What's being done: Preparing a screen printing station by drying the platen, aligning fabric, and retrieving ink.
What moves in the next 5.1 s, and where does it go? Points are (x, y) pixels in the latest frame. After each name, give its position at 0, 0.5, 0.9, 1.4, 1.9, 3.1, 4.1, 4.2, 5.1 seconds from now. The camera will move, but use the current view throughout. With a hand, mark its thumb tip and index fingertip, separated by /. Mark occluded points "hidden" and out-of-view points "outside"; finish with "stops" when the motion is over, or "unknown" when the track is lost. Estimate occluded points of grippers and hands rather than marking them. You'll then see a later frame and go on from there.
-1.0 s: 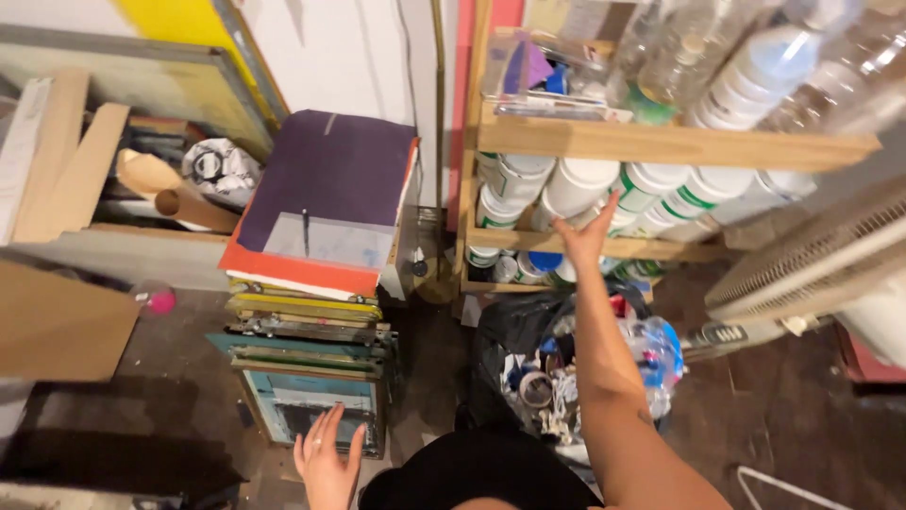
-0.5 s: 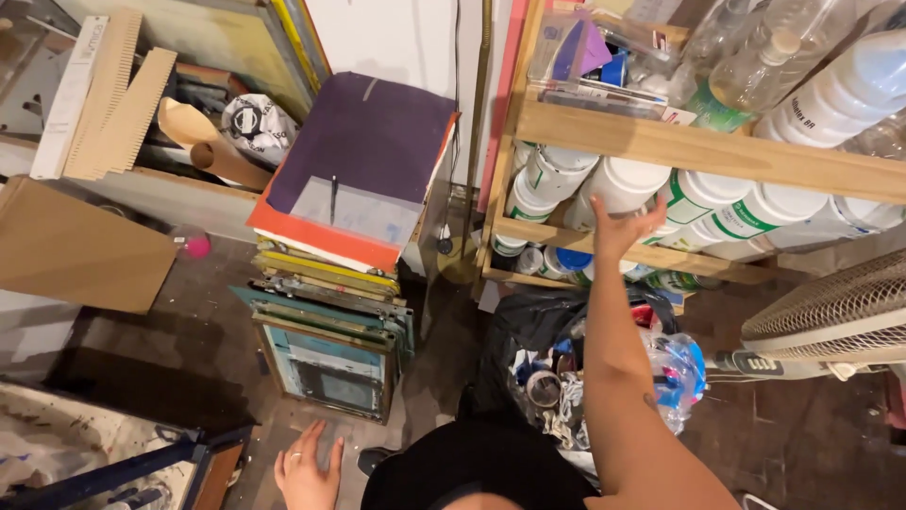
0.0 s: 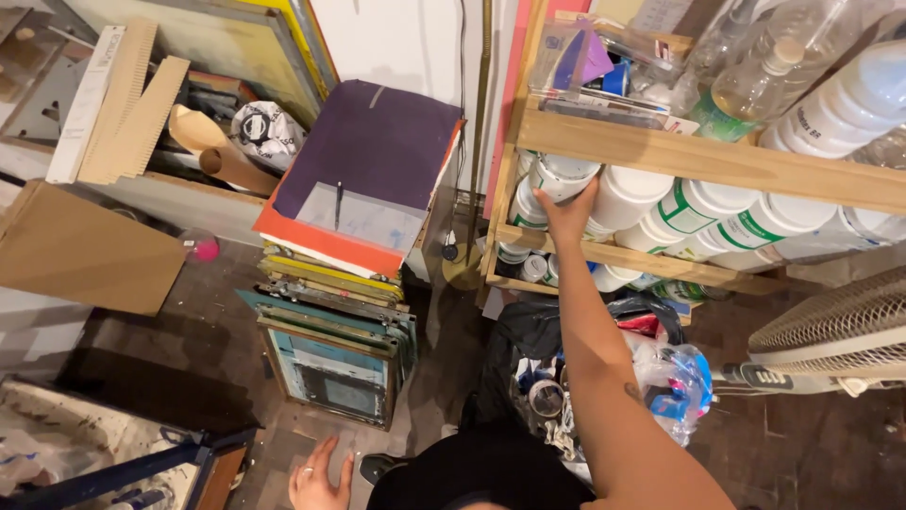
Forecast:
white ink jar with green label: (702, 204) (702, 204) (702, 204) (693, 228) (625, 254) outside outside outside outside
left hand: (352, 450)/(337, 434) (356, 442)/(343, 425) (360, 438)/(348, 424) (374, 427)/(360, 412) (374, 426)/(367, 407) outside outside outside outside
right hand: (540, 187)/(595, 167) (601, 185)/(677, 175) (673, 196)/(751, 203) (684, 227)/(738, 210) (634, 268)/(622, 238) outside outside outside unknown

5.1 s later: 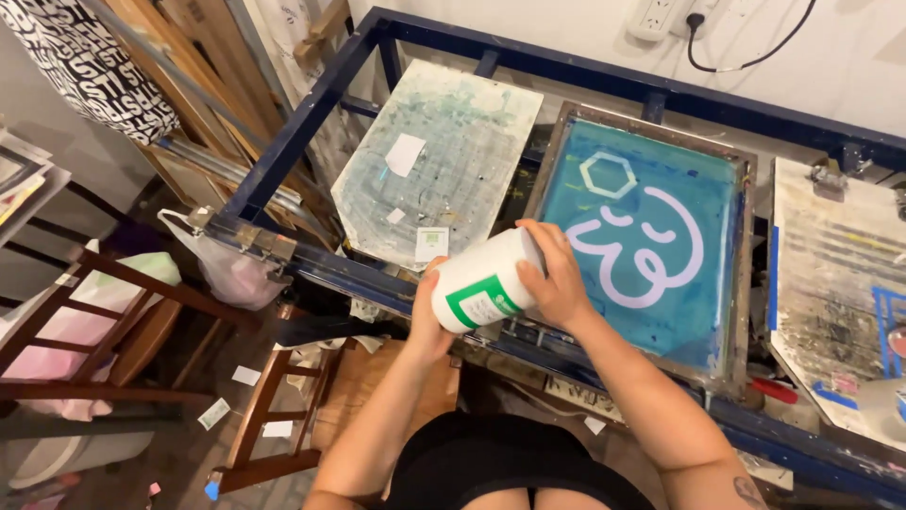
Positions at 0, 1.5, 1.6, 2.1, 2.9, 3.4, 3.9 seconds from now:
white ink jar with green label: (487, 280) (558, 404) (569, 347) (558, 283) (536, 278) (525, 288) (520, 293)
left hand: (437, 275)/(450, 264) (567, 410)/(576, 366) (560, 347)/(569, 303) (511, 275)/(527, 266) (487, 279)/(496, 257) (487, 306)/(468, 260) (471, 277)/(503, 286)
right hand: (516, 266)/(518, 228) (589, 372)/(565, 334) (602, 320)/(587, 284) (593, 269)/(594, 230) (584, 264)/(578, 220) (566, 248)/(564, 226) (566, 314)/(534, 259)

